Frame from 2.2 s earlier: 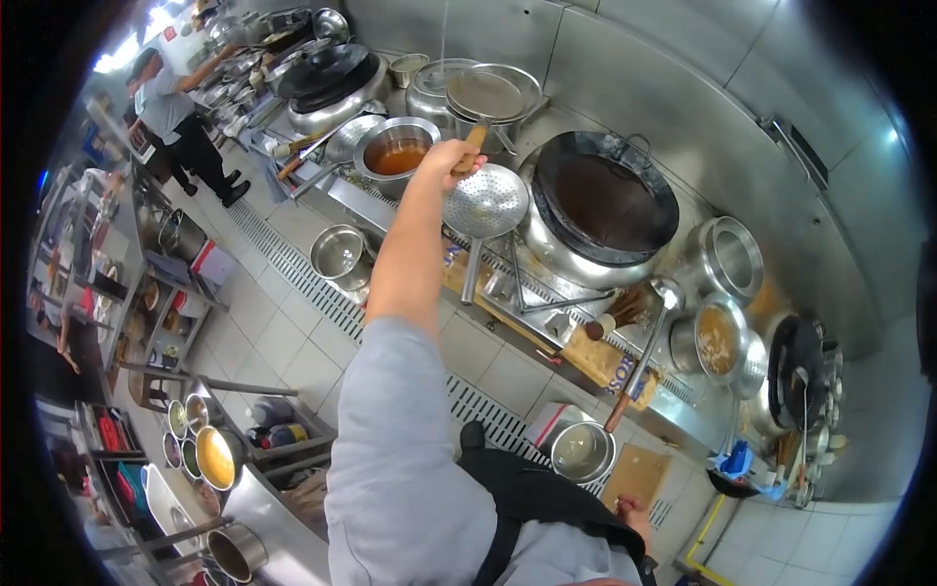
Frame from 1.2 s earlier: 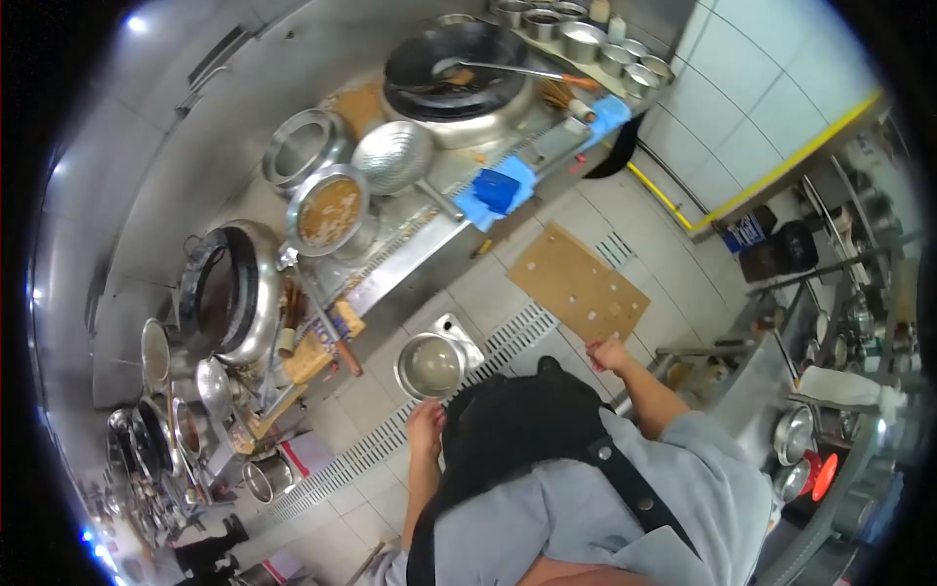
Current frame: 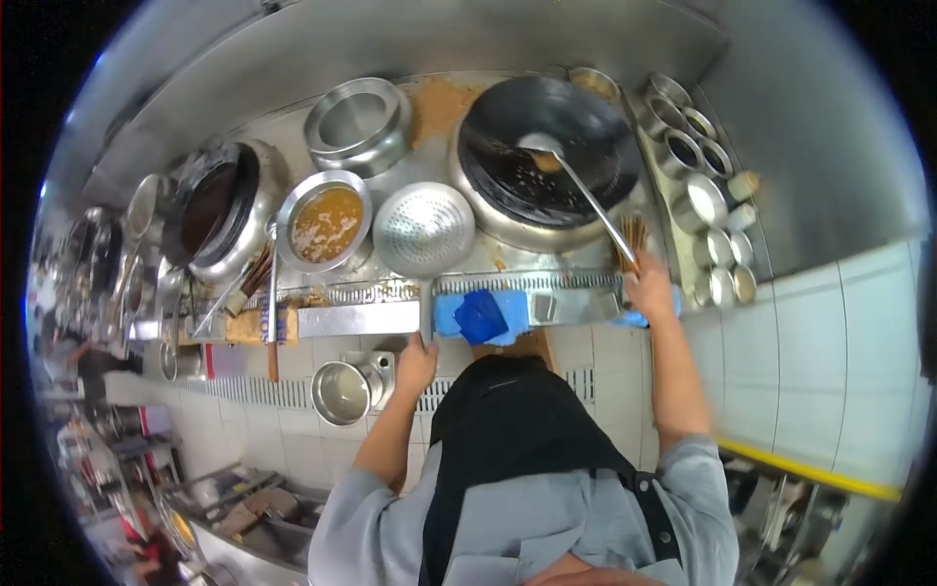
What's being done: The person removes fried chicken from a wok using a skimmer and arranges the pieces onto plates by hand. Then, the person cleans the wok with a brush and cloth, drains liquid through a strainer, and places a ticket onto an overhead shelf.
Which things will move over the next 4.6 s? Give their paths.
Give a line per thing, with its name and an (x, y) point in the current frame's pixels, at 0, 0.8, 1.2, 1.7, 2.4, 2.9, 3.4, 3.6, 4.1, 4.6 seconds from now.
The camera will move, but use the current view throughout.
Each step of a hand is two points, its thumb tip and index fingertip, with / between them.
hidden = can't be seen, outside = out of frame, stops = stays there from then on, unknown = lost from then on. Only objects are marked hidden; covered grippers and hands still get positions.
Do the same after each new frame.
long steel ladle with wooden grip: (580, 188) (388, 4) (372, 28) (374, 110) (342, 133) (481, 123) (601, 142) (639, 192) (470, 108) (342, 122)
dark blue folded cloth: (480, 316) (480, 316) (480, 316) (480, 316) (480, 316) (480, 316) (482, 315) (485, 315) (467, 347) (386, 367)
left hand: (429, 342)/(416, 334) (525, 492)/(519, 500) (496, 479)/(497, 484) (351, 328)/(354, 327) (304, 278)/(306, 278) (325, 313)/(321, 315) (482, 322)/(454, 320) (483, 321)/(464, 320) (447, 339)/(460, 327) (365, 361)/(377, 354)
right hand: (630, 274)/(637, 259) (407, 59)/(407, 47) (406, 82)/(404, 61) (390, 141)/(391, 142) (353, 136)/(359, 140) (496, 168)/(492, 169) (618, 231)/(622, 201) (648, 295)/(653, 263) (516, 189)/(513, 160) (350, 128)/(355, 128)

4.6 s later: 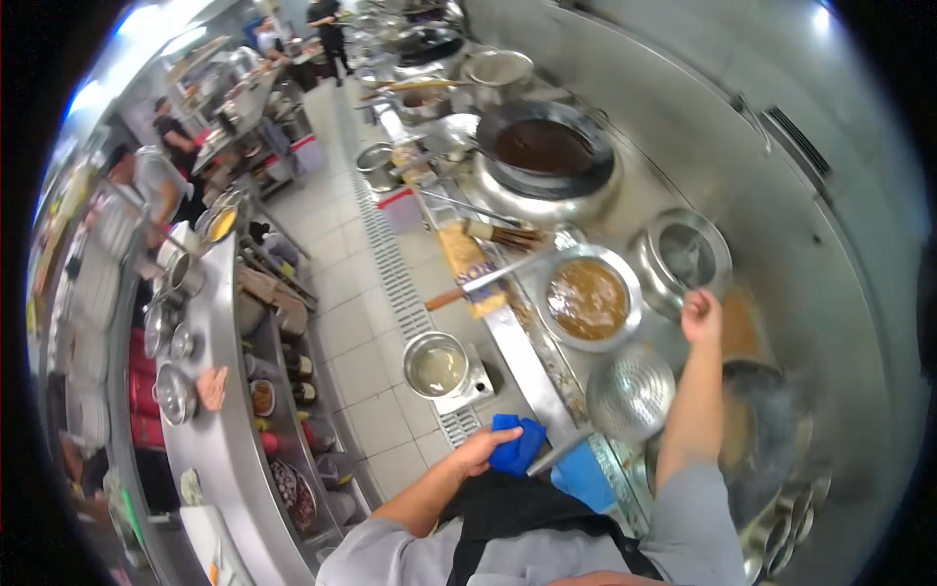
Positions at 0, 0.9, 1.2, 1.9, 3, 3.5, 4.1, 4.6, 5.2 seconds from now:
long steel ladle with wooden grip: (693, 272) (736, 506) (746, 497) outside hidden hidden hidden hidden hidden
dark blue folded cloth: (517, 444) (598, 541) (601, 557) (691, 504) (592, 512) (590, 537) (616, 547) (619, 548) (599, 453)
bamboo wok brush: (679, 552) (679, 552) (679, 552) (679, 552) (740, 468) (764, 451) (732, 427) (741, 436) (724, 443)
left hand: (517, 428)/(522, 428) (611, 535)/(612, 528) (613, 552)/(611, 546) (699, 502)/(695, 499) (598, 505)/(601, 502) (597, 534)/(597, 523) (627, 547)/(626, 535) (630, 546)/(628, 535) (605, 462)/(589, 420)
right hand: (696, 291)/(697, 295) (716, 548)/(715, 542) (692, 562)/(713, 544) outside (740, 501)/(752, 486) (750, 488)/(761, 477) (727, 477)/(738, 463) (734, 484)/(747, 469) (726, 495)/(735, 477)

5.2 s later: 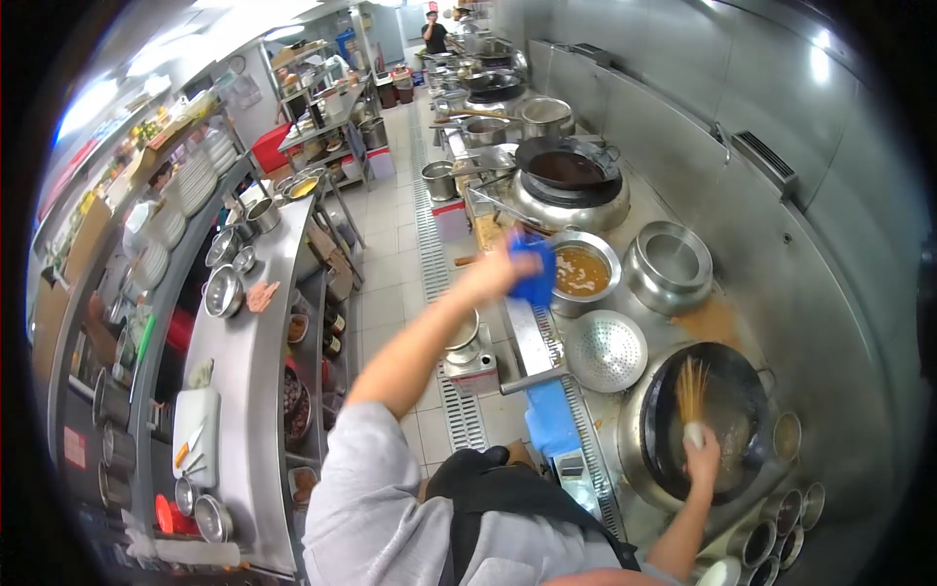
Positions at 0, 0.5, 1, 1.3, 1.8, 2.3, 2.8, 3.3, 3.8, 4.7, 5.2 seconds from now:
long steel ladle with wooden grip: hidden hidden hidden (673, 549) (673, 549) (673, 549) (673, 549) (673, 549) (673, 549) (673, 549) (654, 585)
dark blue folded cloth: (531, 270) (530, 262) (530, 360) (453, 126) (475, 153) (554, 449) (642, 472) (647, 474) (644, 470) (644, 460) (627, 469)
bamboo wok brush: (691, 401) (696, 406) (709, 398) (721, 445) (727, 445) (727, 463) (714, 454) (698, 451) (720, 455) (649, 535) (637, 538)
left hand: (532, 266)/(526, 247) (536, 257)/(535, 241) (539, 354)/(536, 323) (466, 131)/(456, 116) (498, 153)/(485, 124) (578, 427)/(573, 426) (666, 446)/(654, 458) (664, 456)/(660, 459) (660, 451)/(657, 454) (665, 456)/(662, 455) (646, 470)/(645, 470)
right hand: (689, 442)/(700, 428) (692, 446)/(703, 431) (699, 426)/(710, 413) (722, 461)/(730, 449) (731, 462)/(737, 451) (732, 472)/(736, 462) (714, 473)/(725, 461) (704, 472)/(716, 454) (711, 465)/(722, 456) (623, 545)/(642, 553) outside

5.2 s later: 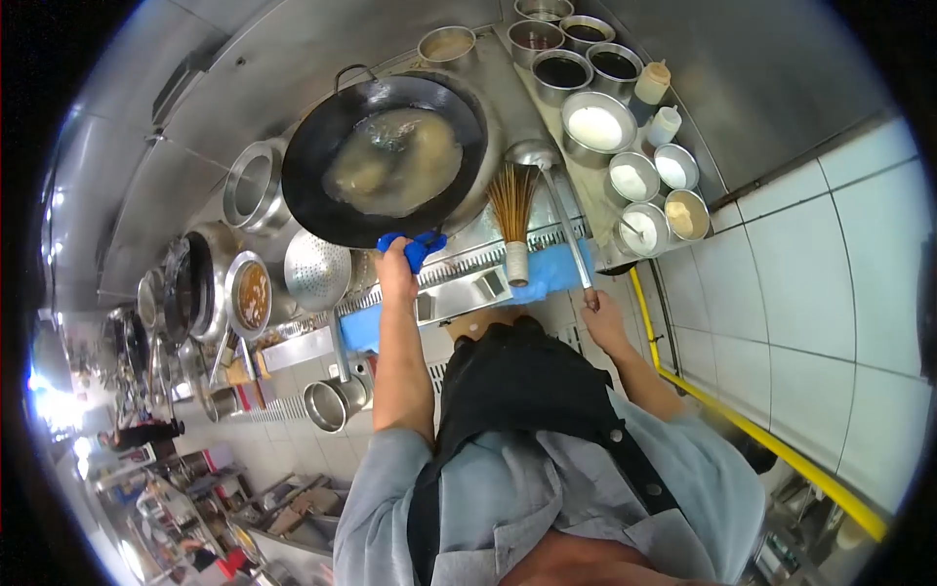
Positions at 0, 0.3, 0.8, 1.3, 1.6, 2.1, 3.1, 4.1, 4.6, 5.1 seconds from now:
long steel ladle with wooden grip: (561, 209) (546, 182) (496, 173) (562, 214) (547, 206) (519, 234) hidden hidden hidden hidden
black two-handled wok: (385, 160) (386, 139) (424, 103) (384, 149) (378, 148) (378, 148) hidden hidden hidden hidden
dark blue folded cloth: (414, 248) (378, 226) (376, 222) (406, 225) (410, 245) (444, 285) (444, 285) hidden hidden hidden
left hand: (398, 238)/(400, 237) (371, 215)/(364, 218) (387, 223)/(352, 204) (385, 223)/(388, 228) (390, 245)/(391, 245) (389, 358)/(355, 350) unknown
right hand: (580, 308)/(586, 300) (578, 287)/(580, 285) (546, 286)/(554, 282) (591, 325)/(596, 322) (577, 304)/(579, 287) (464, 335)/(454, 324) unknown

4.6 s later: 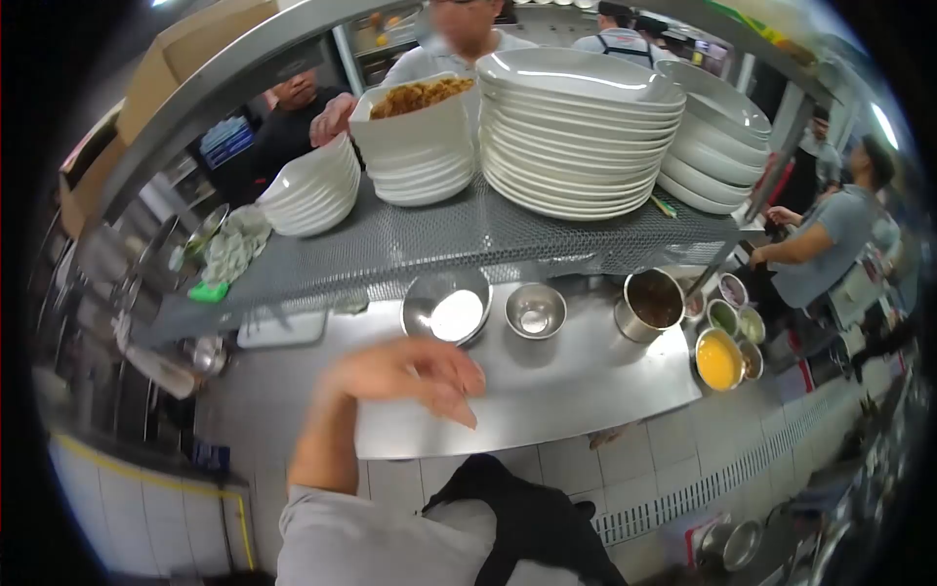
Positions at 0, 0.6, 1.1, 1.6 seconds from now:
left hand: (443, 393)/(449, 373) (250, 151)/(246, 126) (246, 149)/(241, 133) (645, 354)/(634, 319)
right hand: (586, 565)/(586, 562) (726, 447)/(725, 444) (667, 515)/(670, 511) (671, 474)/(673, 467)

